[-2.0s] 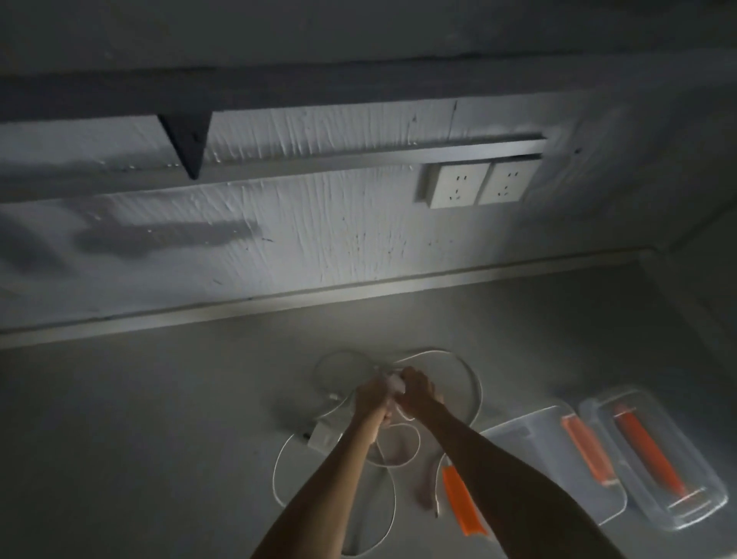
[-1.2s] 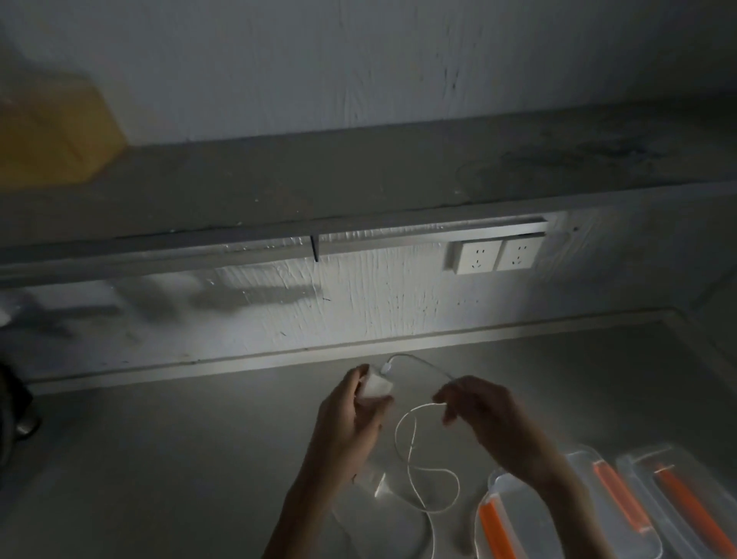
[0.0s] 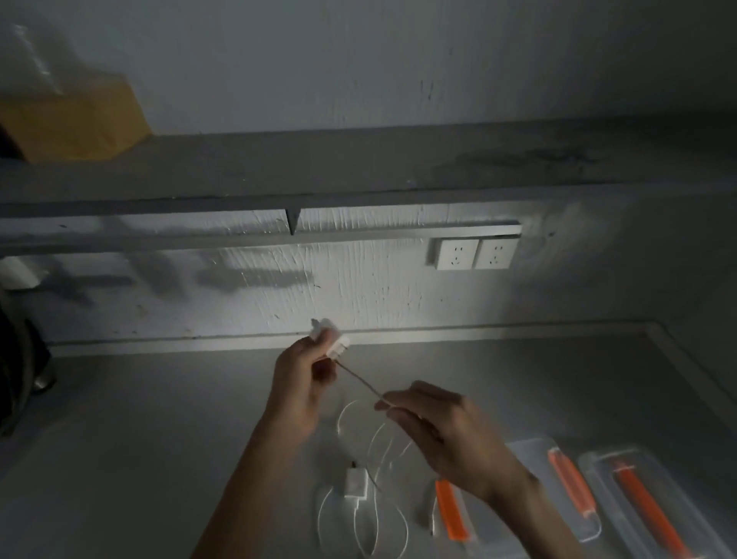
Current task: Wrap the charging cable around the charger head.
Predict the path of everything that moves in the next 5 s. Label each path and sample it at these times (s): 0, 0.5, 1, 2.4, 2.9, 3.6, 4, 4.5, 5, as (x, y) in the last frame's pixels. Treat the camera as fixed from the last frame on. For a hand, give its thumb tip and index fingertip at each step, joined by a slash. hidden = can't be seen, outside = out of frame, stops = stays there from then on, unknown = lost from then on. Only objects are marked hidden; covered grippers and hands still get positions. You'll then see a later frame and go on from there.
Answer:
small white charger with cable: (333, 342) (407, 411) (384, 342) (366, 365) (461, 270) (712, 293) (632, 405) (602, 400) (535, 328)
left hand: (335, 334)/(336, 340) (417, 417)/(404, 401) (389, 345)/(388, 329) (363, 365)/(370, 351) (453, 271)/(466, 259) (726, 295)/(720, 290) (639, 401)/(631, 391) (623, 392)/(596, 395) (542, 334)/(545, 334)
right hand: (392, 407)/(378, 399) (379, 314)/(365, 307) (367, 428)/(382, 359) (392, 388)/(386, 371) (436, 387)/(421, 372) (650, 478)/(601, 402) (727, 497)/(676, 495) (613, 386)/(602, 341) (564, 459)/(538, 451)

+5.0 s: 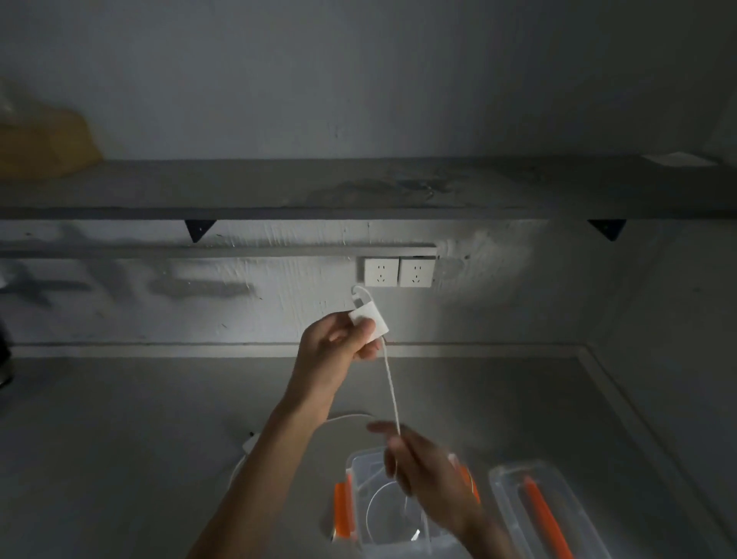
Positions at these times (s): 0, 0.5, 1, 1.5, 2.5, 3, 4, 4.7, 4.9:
small white charger with cable: (368, 322) (409, 382) (339, 327) (388, 345) (377, 307) (413, 351) (408, 358) (377, 308) (363, 320)
left hand: (366, 325)/(373, 326) (402, 391)/(403, 380) (345, 324)/(340, 343) (380, 340)/(386, 337) (373, 305)/(374, 316) (413, 351)/(417, 350) (415, 360)/(408, 375) (373, 308)/(382, 317) (362, 324)/(368, 332)
right hand: (388, 436)/(365, 428) (412, 315)/(410, 312) (354, 442)/(345, 433) (397, 318)/(389, 325) (375, 393)/(362, 402) (418, 293)/(411, 289) (415, 343)/(409, 343) (373, 401)/(359, 394) (382, 422)/(369, 399)

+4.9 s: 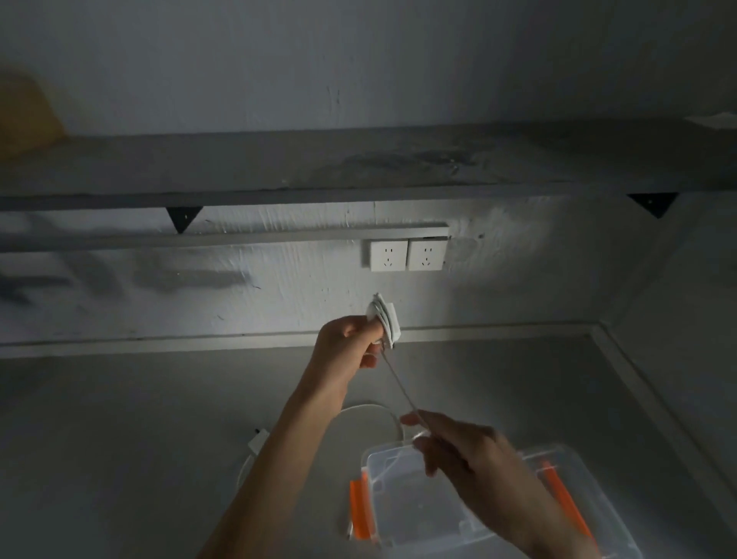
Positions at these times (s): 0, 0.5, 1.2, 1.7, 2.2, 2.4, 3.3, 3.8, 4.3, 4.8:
small white charger with cable: (385, 322) (429, 330) (445, 375) (426, 356) (462, 420) (419, 391) (435, 431) (426, 433) (426, 414) (426, 427)
left hand: (382, 324)/(391, 333) (423, 334)/(438, 346) (433, 374)/(446, 365) (429, 367)/(430, 369) (446, 432)/(474, 400) (409, 421)/(429, 376) (437, 445)/(427, 411) (429, 459)/(438, 425) (433, 428)/(431, 403) (431, 426)/(439, 414)
right hand: (416, 443)/(398, 416) (473, 409)/(458, 412) (442, 356)/(432, 383) (452, 425)/(435, 412) (482, 401)/(463, 400) (457, 441)/(440, 415) (527, 430)/(543, 425) (529, 424)/(538, 406) (453, 437)/(453, 432) (443, 438)/(438, 408)

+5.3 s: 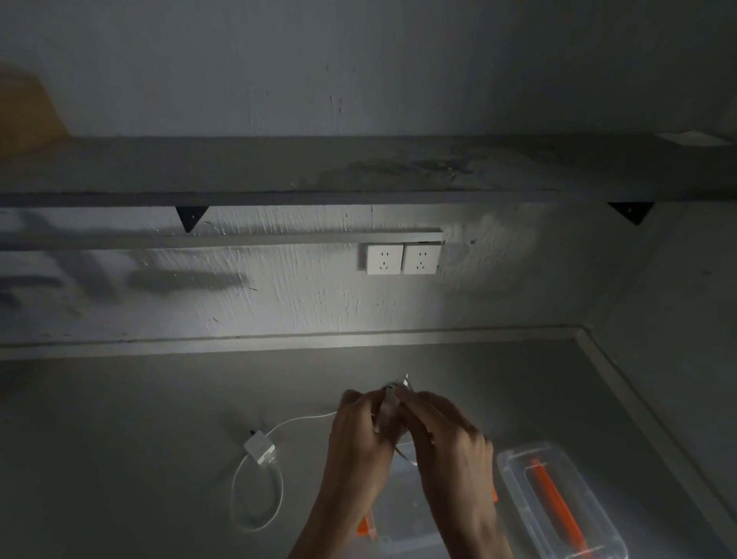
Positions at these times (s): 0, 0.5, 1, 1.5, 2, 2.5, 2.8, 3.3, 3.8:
small white charger with cable: (393, 406) (384, 414) (413, 420) (430, 446) (417, 408) (427, 406) (435, 408) (434, 395) (424, 407)
left hand: (405, 400)/(405, 409) (389, 399)/(383, 425) (416, 405)/(396, 439) (417, 450)/(422, 452) (415, 405)/(423, 408) (433, 407)/(430, 408) (436, 422)/(435, 419) (420, 418)/(445, 394) (423, 428)/(431, 404)
right hand: (408, 412)/(394, 394) (400, 414)/(392, 413) (412, 399)/(414, 402) (408, 407)/(408, 408) (445, 413)/(438, 413) (446, 402)/(447, 375) (424, 388)/(423, 385) (447, 376)/(437, 375) (445, 408)/(433, 398)

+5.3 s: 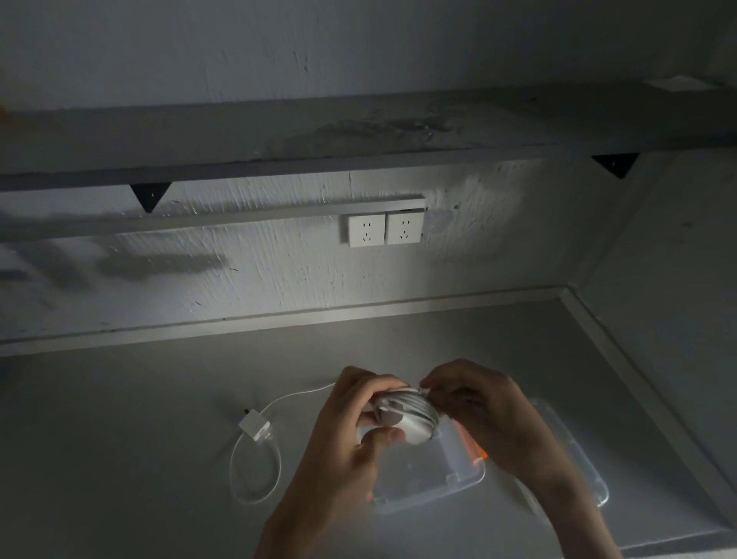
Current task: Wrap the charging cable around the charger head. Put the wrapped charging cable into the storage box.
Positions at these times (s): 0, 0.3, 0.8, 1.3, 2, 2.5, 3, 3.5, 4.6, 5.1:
small white charger with cable: (408, 416) (407, 417) (401, 412) (391, 401) (401, 433) (385, 455) (387, 448) (378, 450) stops
larger white charger with cable: (254, 425) (254, 425) (254, 425) (254, 425) (254, 425) (254, 425) (254, 425) (253, 420) (158, 348) (146, 362)
left hand: (396, 432)/(411, 385) (393, 430)/(400, 376) (395, 420)/(391, 383) (384, 409)/(385, 383) (393, 451)/(388, 430) (362, 466)/(356, 438) (367, 441)/(356, 425) (261, 413)/(234, 430) (168, 367)/(157, 338) (157, 360)/(189, 348)
right hand: (434, 397)/(424, 393) (429, 406)/(423, 401) (407, 404)/(405, 400) (397, 412)/(403, 390) (406, 451)/(404, 435) (391, 463)/(389, 459) (391, 452)/(399, 439) (335, 388)/(327, 391) (200, 413)/(199, 409) (158, 434)/(163, 419)

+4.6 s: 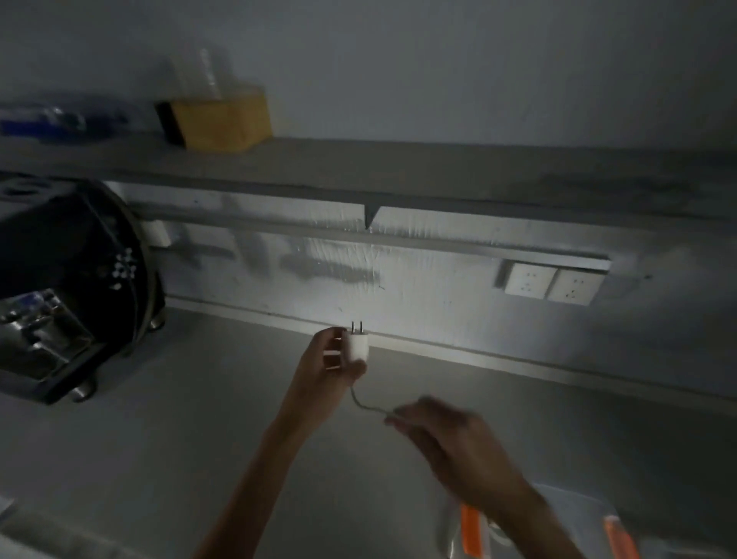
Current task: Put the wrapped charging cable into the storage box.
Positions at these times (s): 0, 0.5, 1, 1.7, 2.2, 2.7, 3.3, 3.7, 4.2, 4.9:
larger white charger with cable: (358, 348) (378, 364) (362, 371) (376, 399) (363, 388) (398, 432) (373, 368) (387, 402) (398, 399) (400, 389)
left hand: (362, 368)/(352, 338) (374, 363)/(394, 358) (358, 377)/(366, 352) (362, 406)/(376, 377) (365, 391)/(362, 381) (378, 445)/(393, 407) (362, 380)/(371, 375) (386, 408)/(381, 392) (399, 401)/(406, 386) (385, 394)/(402, 376)
right hand: (395, 423)/(387, 418) (422, 442)/(414, 427) (420, 412)/(416, 409) (373, 370)/(369, 383) (400, 475)/(386, 461) (400, 398)/(400, 407) (397, 478)/(374, 470) (442, 416)/(432, 414) (443, 401)/(440, 398) (400, 388)/(393, 407)

